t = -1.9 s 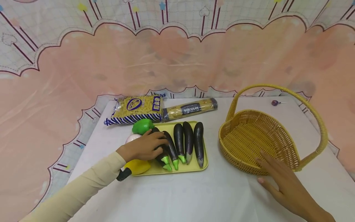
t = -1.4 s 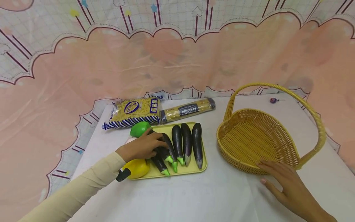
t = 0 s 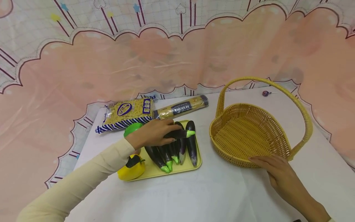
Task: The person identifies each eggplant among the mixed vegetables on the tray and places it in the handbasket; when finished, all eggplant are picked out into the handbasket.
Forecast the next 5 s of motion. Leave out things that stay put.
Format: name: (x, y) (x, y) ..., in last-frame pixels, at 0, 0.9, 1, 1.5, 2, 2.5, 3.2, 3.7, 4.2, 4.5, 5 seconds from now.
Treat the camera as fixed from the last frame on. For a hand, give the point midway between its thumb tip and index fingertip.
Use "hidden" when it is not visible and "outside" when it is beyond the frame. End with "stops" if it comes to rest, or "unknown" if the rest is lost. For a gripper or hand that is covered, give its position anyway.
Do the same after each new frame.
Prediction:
dark eggplant with green stem: (177, 134) (194, 129) (196, 128) (208, 126) (217, 126) (226, 128) (241, 126) (250, 125) (254, 122) stops
left hand: (175, 135) (194, 129) (196, 129) (206, 127) (216, 127) (225, 127) (239, 125) (247, 123) (253, 121) stops

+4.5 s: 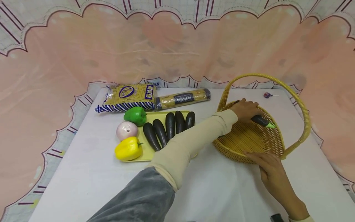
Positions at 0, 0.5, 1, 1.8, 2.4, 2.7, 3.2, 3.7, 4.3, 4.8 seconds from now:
dark eggplant with green stem: (258, 120) (255, 119) (252, 120) (229, 122) stops
dark eggplant with grey tip: (190, 120) (190, 120) (190, 120) (190, 120) (190, 120) (190, 120) (186, 134) (187, 134) (188, 134) (190, 130)
left hand: (254, 119) (253, 120) (252, 121) (252, 120) (233, 122) (213, 123) (185, 133) (187, 135) (186, 134) (188, 131)

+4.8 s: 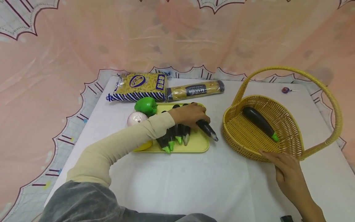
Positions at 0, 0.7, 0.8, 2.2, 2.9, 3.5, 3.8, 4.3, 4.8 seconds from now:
dark eggplant with grey tip: (204, 126) (223, 118) (230, 118) (268, 130) (272, 126) (267, 129) (259, 126) stops
left hand: (200, 126) (218, 118) (225, 118) (259, 127) (263, 125) (264, 125) (264, 125) (244, 123) (205, 122)

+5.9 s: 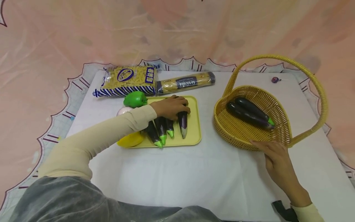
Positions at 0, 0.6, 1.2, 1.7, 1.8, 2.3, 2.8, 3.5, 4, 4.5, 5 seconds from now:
purple eggplant with grey tip: (183, 120) (187, 120) (198, 117) (216, 114) (221, 114) (249, 112) (263, 114) (260, 121) (251, 127) (251, 127) (246, 125)
left hand: (180, 116) (183, 118) (193, 117) (209, 113) (214, 113) (240, 108) (257, 110) (251, 119) (245, 124) (245, 123) (238, 119)

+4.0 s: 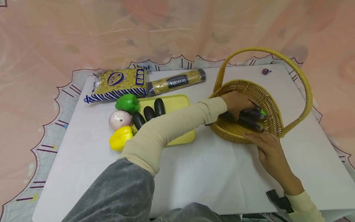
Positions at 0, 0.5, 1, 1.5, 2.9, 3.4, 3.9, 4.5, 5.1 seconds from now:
dark eggplant with green stem: (159, 107) (159, 107) (159, 107) (159, 107) (157, 120) (164, 116) (172, 113) (197, 103) (239, 98)
left hand: (237, 118) (237, 118) (229, 115) (204, 114) (164, 114) (161, 116) (169, 115) (196, 106) (234, 98)

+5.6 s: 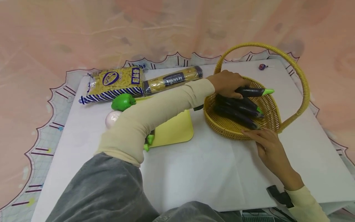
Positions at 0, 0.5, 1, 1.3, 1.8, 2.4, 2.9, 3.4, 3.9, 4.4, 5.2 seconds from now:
dark eggplant with green stem: (248, 92) (248, 99) (245, 100) (242, 98) stops
dark eggplant with green stem: (151, 134) (151, 134) (151, 134) (151, 134) (151, 134) (151, 134) (151, 134) (145, 124) (154, 119) (157, 121) (177, 108)
left hand: (243, 92) (243, 97) (241, 98) (238, 97) (222, 106) (170, 114) (148, 122) (148, 121) (152, 120) (154, 120) (175, 108)

